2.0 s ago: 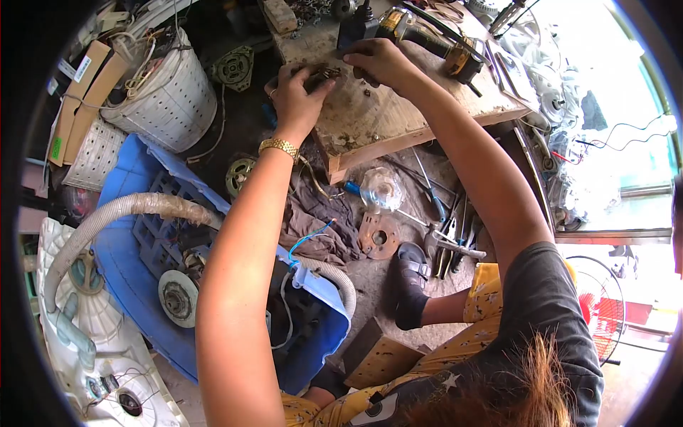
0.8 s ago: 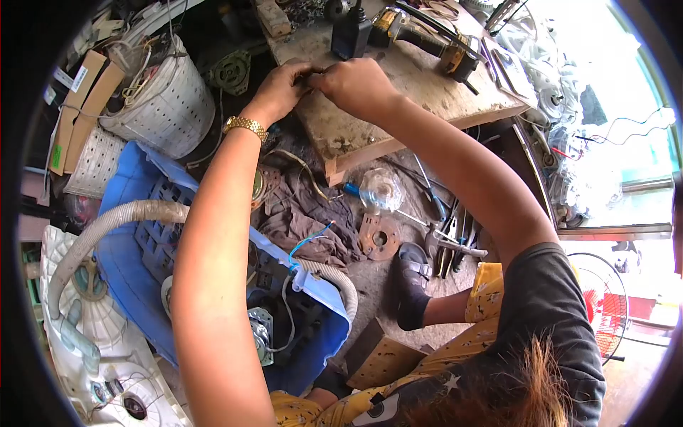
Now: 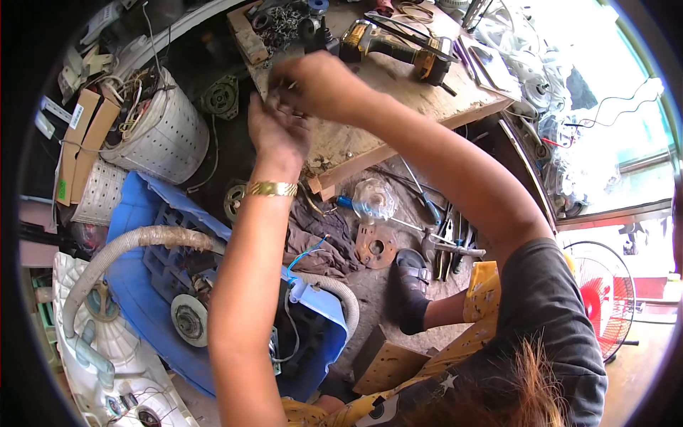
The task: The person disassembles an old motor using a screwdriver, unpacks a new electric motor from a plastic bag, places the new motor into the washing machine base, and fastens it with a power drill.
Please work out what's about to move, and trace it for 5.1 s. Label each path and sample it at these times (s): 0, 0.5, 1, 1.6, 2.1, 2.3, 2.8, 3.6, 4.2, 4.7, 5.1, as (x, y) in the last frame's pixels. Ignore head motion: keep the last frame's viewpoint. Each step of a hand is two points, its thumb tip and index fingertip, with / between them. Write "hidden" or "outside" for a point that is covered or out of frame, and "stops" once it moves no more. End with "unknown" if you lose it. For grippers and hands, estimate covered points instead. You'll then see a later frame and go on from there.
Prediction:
yellow and black cordless drill: (395, 49) (395, 49) (395, 49) (399, 17) (369, 198) (305, 307) (309, 319) (296, 331) (279, 338) (285, 345) (290, 341)
handful of small screws: (286, 105) (235, 273) (213, 353) (228, 369) (207, 351) (220, 342) (251, 322) (250, 323) (262, 333) (274, 343) (276, 345)
left hand: (254, 98)/(270, 82) (234, 257)/(241, 240) (199, 346)/(192, 332) (211, 365)/(210, 353) (197, 342)/(198, 333) (230, 325)/(229, 321) (255, 330)/(253, 323) (253, 329)/(251, 324) (254, 347)/(257, 335) (268, 340)/(269, 335) (268, 340)/(270, 336)
right hand: (284, 93)/(277, 82) (433, 26)/(430, 22) (385, 30)/(377, 6) (405, 33)/(413, 11) (399, 191)/(376, 148) (315, 328)/(310, 277) (307, 342)/(306, 308) (294, 355)/(293, 332) (277, 357)/(275, 330) (287, 364)/(278, 344) (293, 365)/(284, 339)

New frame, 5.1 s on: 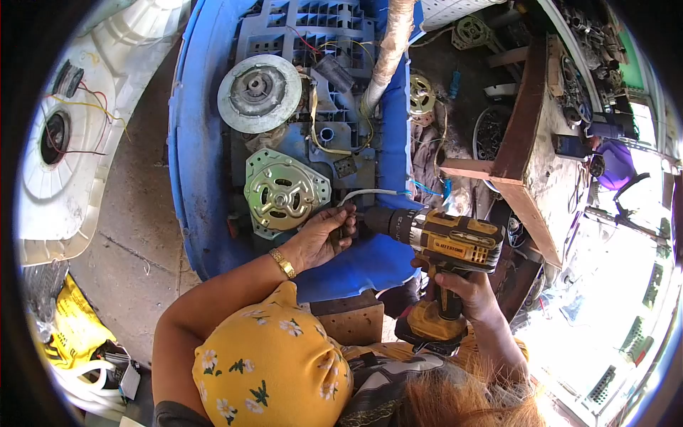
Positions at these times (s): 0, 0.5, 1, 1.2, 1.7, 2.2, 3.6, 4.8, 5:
yellow and black cordless drill: (444, 256) (441, 256) (405, 253) (399, 245) (386, 237) (378, 232) (371, 213) (377, 207) (368, 208)
left hand: (343, 211)/(352, 210) (344, 206)/(355, 204) (338, 199)/(349, 199) (338, 204)/(349, 202) (331, 193)/(342, 187) (325, 195)/(342, 186) (261, 203)/(244, 187) (253, 168)/(254, 171) (252, 167)/(254, 170)
right hand: (438, 280)/(431, 246) (433, 279)/(425, 249) (395, 282)/(409, 236) (390, 275)/(407, 230) (392, 247)/(399, 208) (386, 239)/(382, 202) (381, 220)/(363, 179) (381, 219)/(374, 180) (372, 216)/(362, 180)

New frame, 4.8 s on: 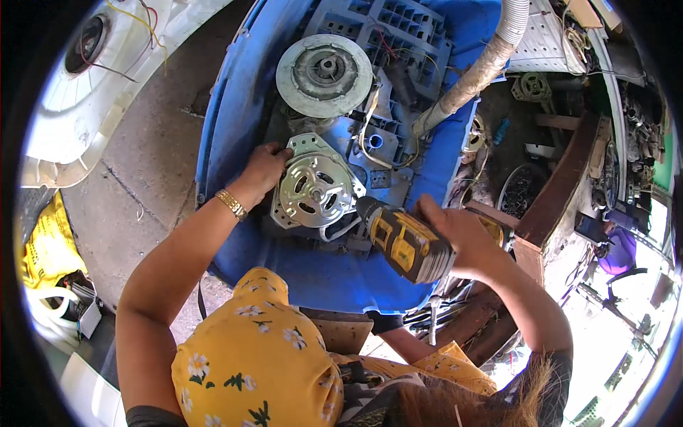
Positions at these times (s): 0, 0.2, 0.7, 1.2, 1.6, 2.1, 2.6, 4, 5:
yellow and black cordless drill: (416, 239) (408, 238) (406, 243) (432, 186) (398, 170) (384, 188) (391, 181) (410, 155) (426, 163)
left hand: (291, 150)/(289, 153) (290, 149)/(290, 152) (269, 132)/(279, 123) (292, 118)/(299, 116) (297, 119)/(303, 118) (299, 121)/(303, 124) (300, 124)/(302, 128) (296, 143)/(306, 134) (292, 133)/(290, 127)
right hand: (416, 251)/(422, 212) (409, 247)/(411, 208) (416, 257)/(414, 221) (412, 225)/(440, 176) (388, 203)/(406, 158) (378, 209)/(398, 161) (379, 206)/(398, 164) (404, 185)/(405, 153) (421, 190)/(422, 161)

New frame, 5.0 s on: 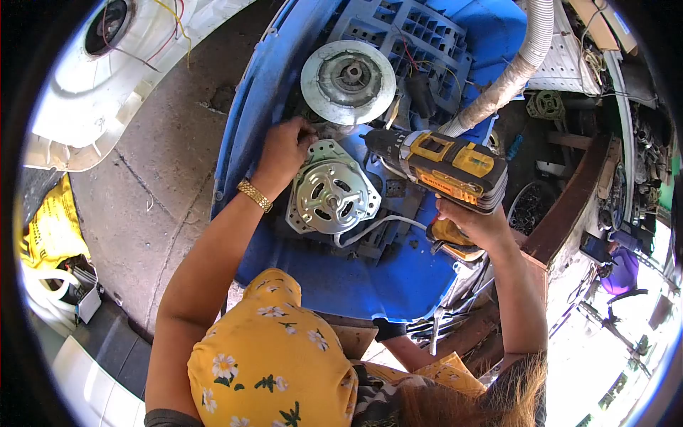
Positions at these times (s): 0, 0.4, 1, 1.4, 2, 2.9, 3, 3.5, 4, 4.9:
yellow and black cordless drill: (446, 177) (427, 164) (402, 157) (392, 149) (369, 155) (426, 134) (479, 151) (450, 266) (410, 274) (353, 314)
handful of small screws: (306, 136) (315, 135) (313, 142) hidden hidden hidden (286, 142) hidden hidden hidden
left hand: (314, 137)/(312, 131) (322, 138)/(322, 131) (318, 146)/(320, 137) (316, 147)/(320, 137) (310, 151)/(300, 154) (295, 152)/(296, 143) (288, 153)/(292, 137) (262, 198)/(273, 182) (268, 210)/(281, 208) (287, 224)/(300, 229)
right hand: (439, 204)/(441, 175) (421, 191)/(416, 162) (404, 187)/(405, 142) (397, 182)/(392, 138) (378, 187)/(382, 134) (422, 176)/(418, 139) (464, 192)/(458, 156) (440, 307)/(444, 285) (397, 321)/(406, 272) (365, 309)/(368, 288)

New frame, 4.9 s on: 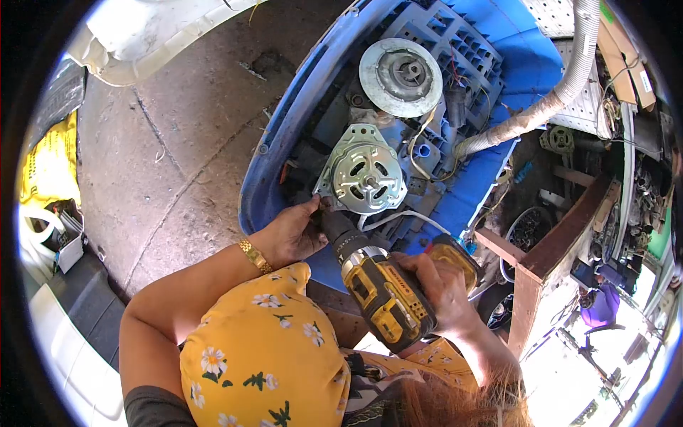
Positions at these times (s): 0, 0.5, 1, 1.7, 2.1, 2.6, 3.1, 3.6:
yellow and black cordless drill: (386, 290) (388, 290) (386, 289) (380, 291) (371, 285) (366, 278) (366, 269) (350, 263)
left hand: (316, 197)/(330, 204) (320, 200)/(329, 210) (318, 198)/(328, 208) (319, 201)/(330, 211) (327, 208)/(342, 214) (327, 210)/(343, 213) (325, 207)/(343, 213) (300, 186)/(329, 199)
right hand: (399, 287)/(405, 266) (397, 289)/(404, 262) (395, 290)/(403, 265) (394, 297)/(393, 270) (391, 283)/(388, 265) (388, 277)/(385, 254) (385, 272)/(386, 231) (376, 261)/(369, 223)

